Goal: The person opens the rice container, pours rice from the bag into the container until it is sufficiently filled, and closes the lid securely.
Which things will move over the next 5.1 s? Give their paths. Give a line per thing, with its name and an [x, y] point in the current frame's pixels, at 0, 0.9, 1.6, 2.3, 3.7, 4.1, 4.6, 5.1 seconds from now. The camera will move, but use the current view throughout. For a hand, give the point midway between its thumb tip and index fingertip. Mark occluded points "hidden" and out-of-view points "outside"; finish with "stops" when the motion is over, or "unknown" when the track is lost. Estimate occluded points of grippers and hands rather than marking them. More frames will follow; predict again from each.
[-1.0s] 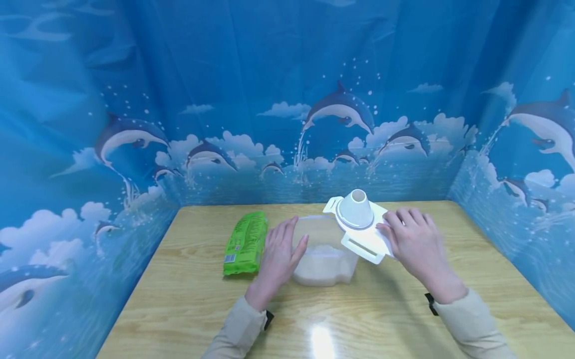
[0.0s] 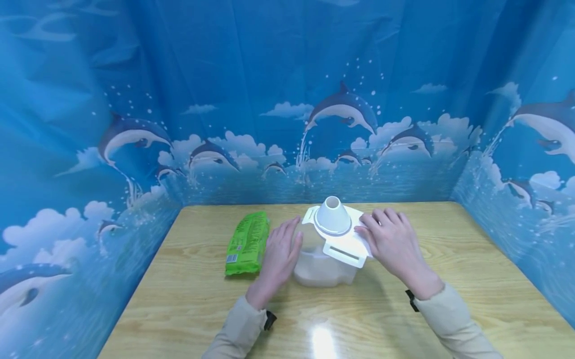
white container lid with cone-shaped cap: [342, 233] [334, 235] [327, 235] stops
left hand: [300, 224] [294, 220] [289, 219] [287, 223] [286, 224] [286, 224] [285, 225] [285, 218]
right hand: [360, 227] [349, 227] [340, 226] [333, 227] [330, 229] stops

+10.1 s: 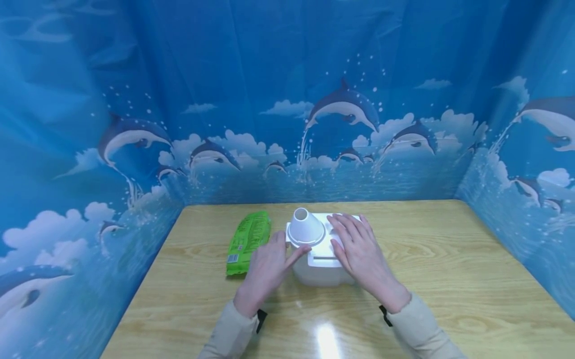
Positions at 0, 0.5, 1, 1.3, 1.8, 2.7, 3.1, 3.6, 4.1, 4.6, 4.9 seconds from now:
left hand: [298, 244] [297, 235] [303, 233] stops
right hand: [330, 230] [330, 230] [330, 230] [330, 230] [331, 230] [330, 230] [346, 227] [362, 237] [363, 243] stops

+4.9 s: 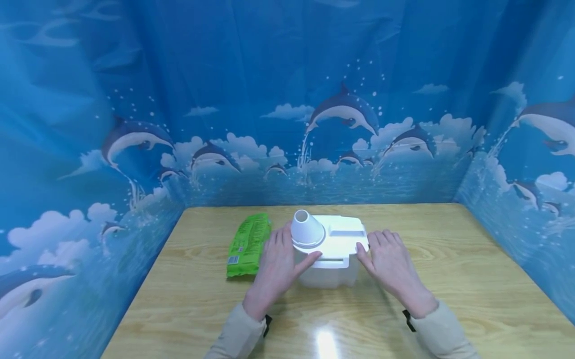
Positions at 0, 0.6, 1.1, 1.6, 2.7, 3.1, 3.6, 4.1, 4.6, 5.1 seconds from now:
left hand: [304, 238] [304, 237] [305, 238] [305, 238] [305, 236] [304, 231] [301, 225] [305, 243] [314, 255] [312, 246]
right hand: [365, 246] [363, 245] [362, 246] [355, 228] [359, 230] [362, 235] [364, 241] [365, 228] [360, 227] [362, 232]

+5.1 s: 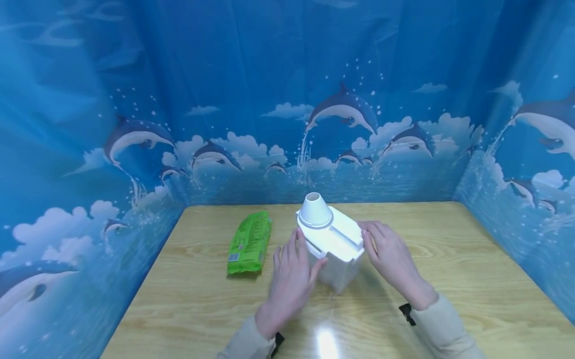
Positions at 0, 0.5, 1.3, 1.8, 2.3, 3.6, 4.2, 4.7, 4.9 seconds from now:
left hand: [312, 244] [309, 235] [301, 223] [301, 224] [303, 230] [305, 246] stops
right hand: [360, 230] [358, 239] [348, 249] [344, 232] [343, 232] unknown

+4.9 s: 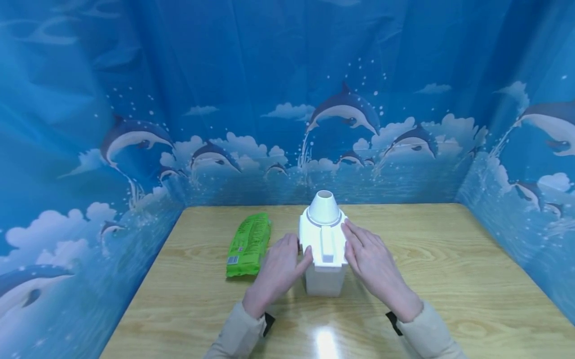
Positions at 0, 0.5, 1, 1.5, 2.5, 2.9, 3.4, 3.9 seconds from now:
left hand: [305, 250] [306, 250] [305, 237] [310, 235] stops
right hand: [344, 236] [346, 236] [345, 236] [343, 236] [349, 247] stops

